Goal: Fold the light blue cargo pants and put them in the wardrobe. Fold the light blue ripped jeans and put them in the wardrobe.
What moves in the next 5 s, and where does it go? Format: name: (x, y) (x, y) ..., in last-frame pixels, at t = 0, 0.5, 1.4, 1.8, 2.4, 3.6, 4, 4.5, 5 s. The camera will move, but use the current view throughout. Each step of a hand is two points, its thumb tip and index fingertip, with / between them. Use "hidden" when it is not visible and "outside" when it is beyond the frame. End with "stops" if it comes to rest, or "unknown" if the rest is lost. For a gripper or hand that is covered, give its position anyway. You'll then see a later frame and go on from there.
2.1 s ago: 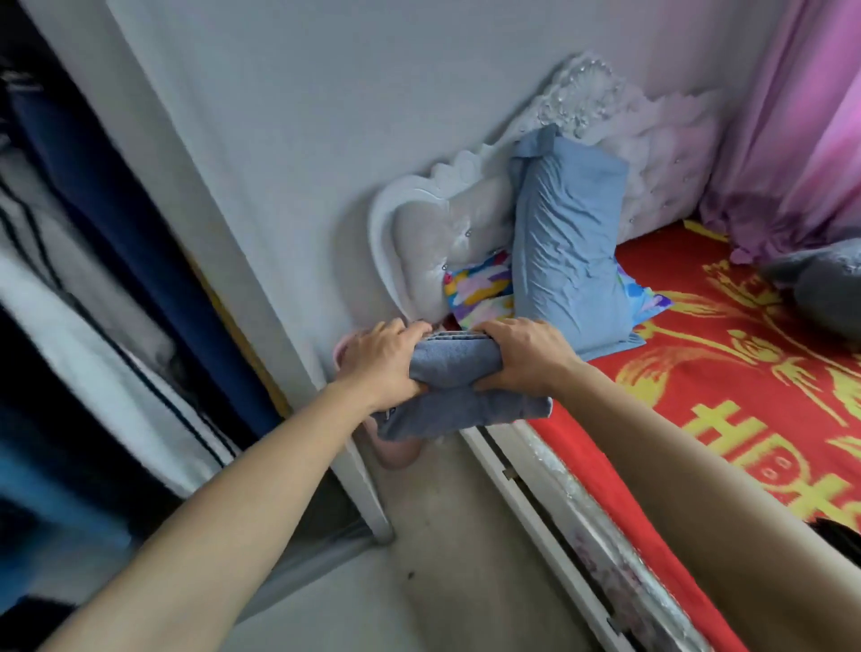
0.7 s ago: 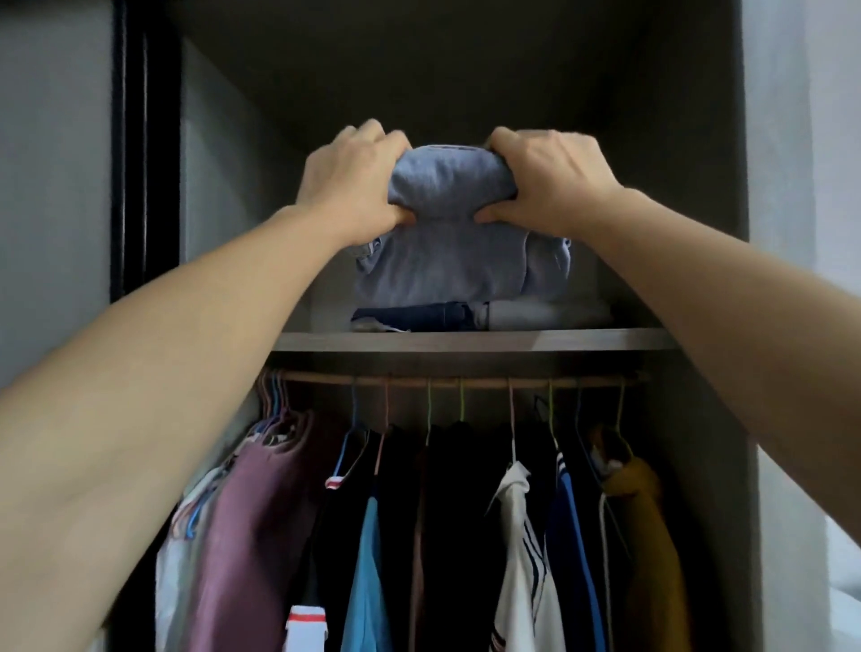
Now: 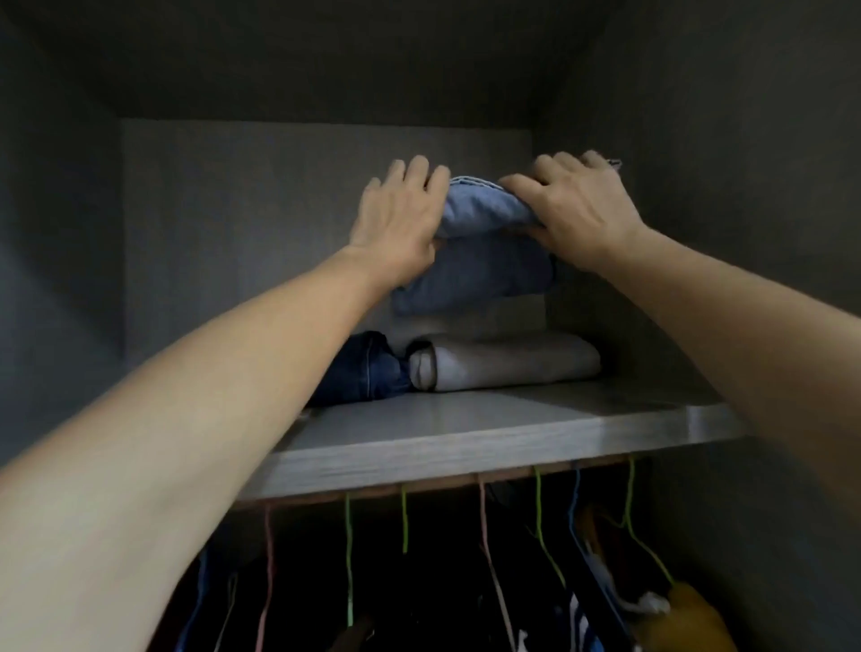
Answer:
light blue cargo pants: (476, 245) (501, 330) (521, 318) (521, 318) (521, 318) hidden hidden hidden hidden
left hand: (425, 241)/(432, 184) (468, 342)/(479, 316) (427, 304)/(397, 257) (465, 316)/(427, 249) unknown
right hand: (520, 221)/(509, 178) (563, 343)/(533, 316) (562, 330)/(556, 288) (686, 398)/(682, 342) unknown

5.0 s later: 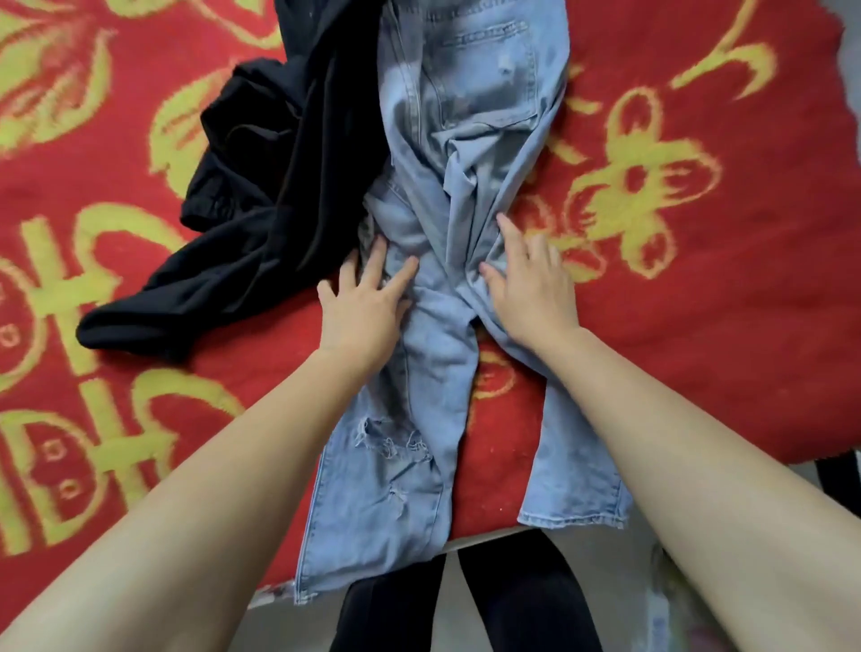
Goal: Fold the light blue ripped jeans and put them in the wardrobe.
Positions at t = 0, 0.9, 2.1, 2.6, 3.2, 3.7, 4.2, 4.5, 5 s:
light blue ripped jeans: (444, 276) (463, 343) (487, 433) hidden hidden hidden hidden hidden hidden
left hand: (407, 299)/(411, 258) (399, 360)/(376, 380) (321, 279)/(335, 264) unknown
right hand: (484, 262)/(506, 213) (535, 219)/(569, 186) (667, 256)/(645, 241) unknown

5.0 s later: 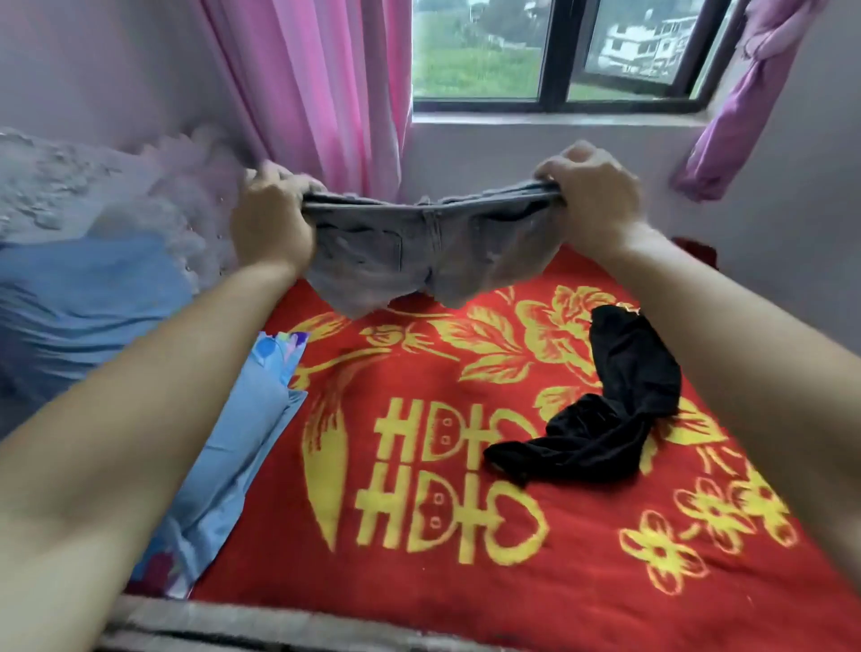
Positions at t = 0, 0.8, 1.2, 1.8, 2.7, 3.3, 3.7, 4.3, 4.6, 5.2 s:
light blue ripped jeans: (433, 258) (422, 459) (426, 491) (427, 497) (430, 496) (432, 487) (430, 487) (395, 460) (381, 481) (379, 486)
left hand: (287, 208)/(318, 188) (338, 604)/(353, 590) (391, 643)/(389, 633) (401, 617)/(404, 608) (418, 614)/(413, 612) (501, 558)/(494, 568) (531, 588)/(520, 588) (400, 595)/(395, 597) (345, 614)/(341, 611) (340, 615)/(326, 623)
right hand: (555, 195)/(541, 176) (530, 569)/(522, 565) (508, 635)/(513, 622) (492, 612)/(490, 604) (481, 602)/(481, 602) (514, 478)/(522, 481) (512, 477)/(514, 478) (394, 469)/(388, 463) (342, 487)/(343, 490) (342, 501)/(346, 483)

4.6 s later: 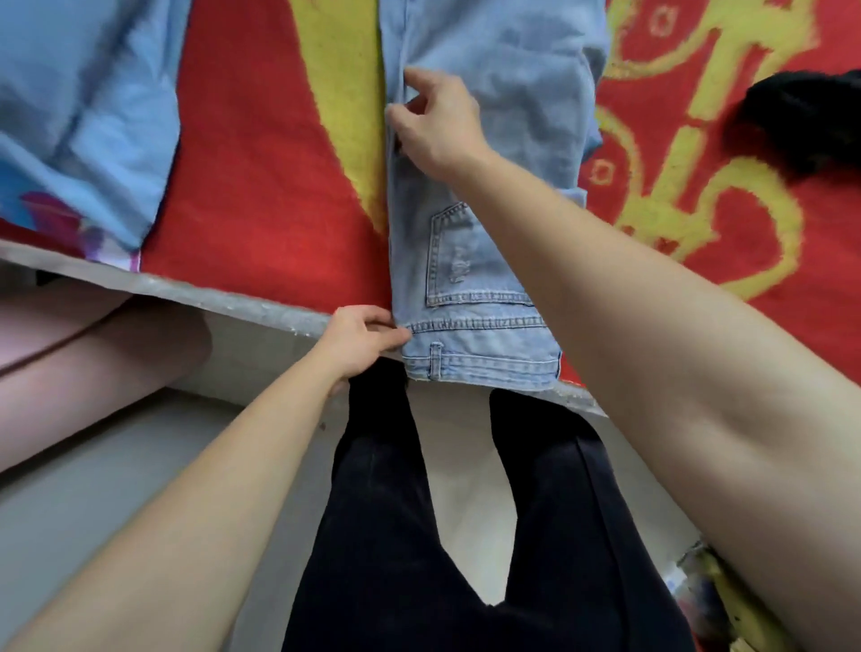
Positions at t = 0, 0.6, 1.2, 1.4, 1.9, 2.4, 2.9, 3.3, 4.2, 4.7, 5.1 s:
light blue ripped jeans: (498, 114) (484, 124) (489, 96) (492, 101) (524, 12) outside outside outside (481, 11) (486, 5) outside
left hand: (410, 337)/(401, 327) (400, 334)/(379, 341) (419, 130)/(413, 146) (420, 186)/(412, 203) (519, 7)/outside outside outside outside outside outside outside
right hand: (401, 113)/(403, 121) (397, 144)/(403, 99) (553, 79)/(561, 116) (546, 144)/(560, 166) outside outside outside outside outside outside outside

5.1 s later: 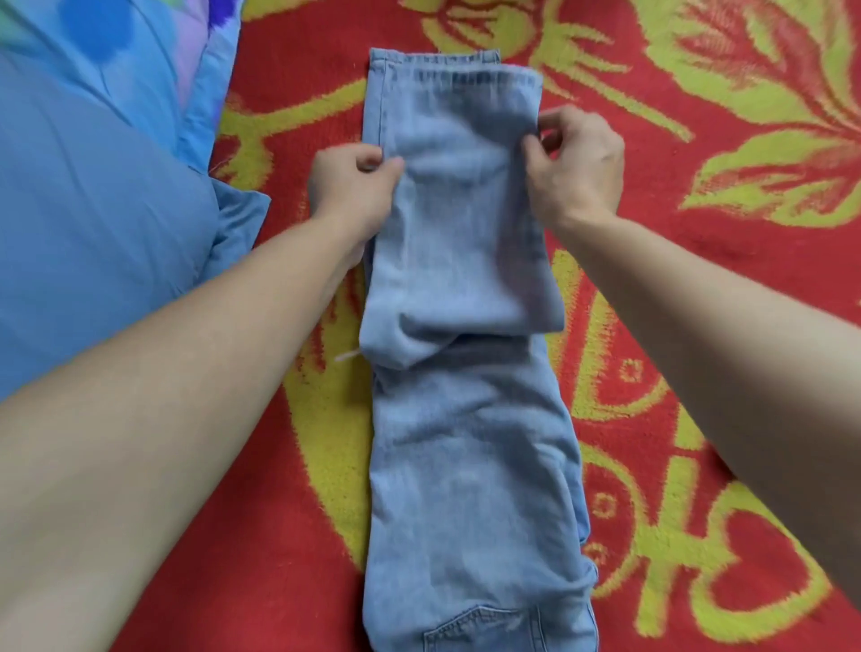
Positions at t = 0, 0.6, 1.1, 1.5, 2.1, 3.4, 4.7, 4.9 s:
light blue ripped jeans: (464, 350) (460, 314) (468, 378) (472, 437) (490, 559) outside outside outside
left hand: (400, 159)/(396, 172) (383, 162)/(379, 124) (372, 390)/(373, 411) (396, 591)/(383, 625) outside outside outside outside
right hand: (534, 130)/(536, 118) (498, 145)/(498, 111) (551, 337)/(547, 342) (591, 587)/(579, 583) outside outside outside outside

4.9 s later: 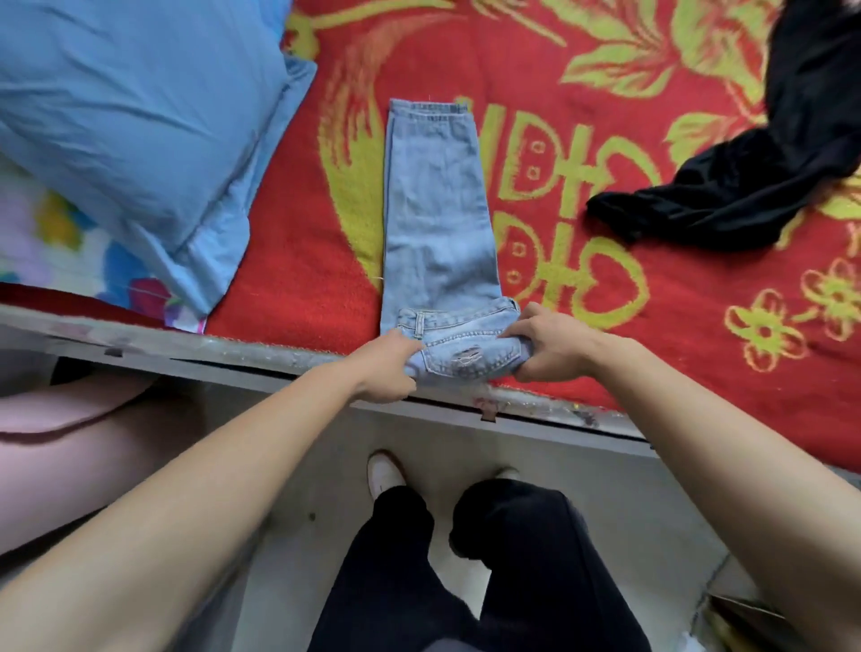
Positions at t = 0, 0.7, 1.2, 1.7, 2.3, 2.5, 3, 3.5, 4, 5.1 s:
light blue ripped jeans: (444, 262) (438, 217) (438, 224) (435, 229) (435, 236) (437, 221) (435, 256) (437, 251) (443, 260) hidden
left hand: (403, 377)/(413, 370) (430, 309)/(430, 240) (408, 315)/(426, 277) (413, 323)/(428, 290) (419, 133)/(399, 121) (413, 128)/(408, 109) (395, 289)/(412, 273) (421, 226)/(418, 204) (404, 232)/(414, 228) unknown
right hand: (504, 377)/(499, 354) (488, 292)/(473, 227) (492, 308)/(470, 269) (481, 323)/(475, 288) (459, 131)/(468, 135) (470, 128)/(462, 119) (480, 282)/(468, 270) (450, 221)/(448, 200) (467, 232)/(471, 219) unknown

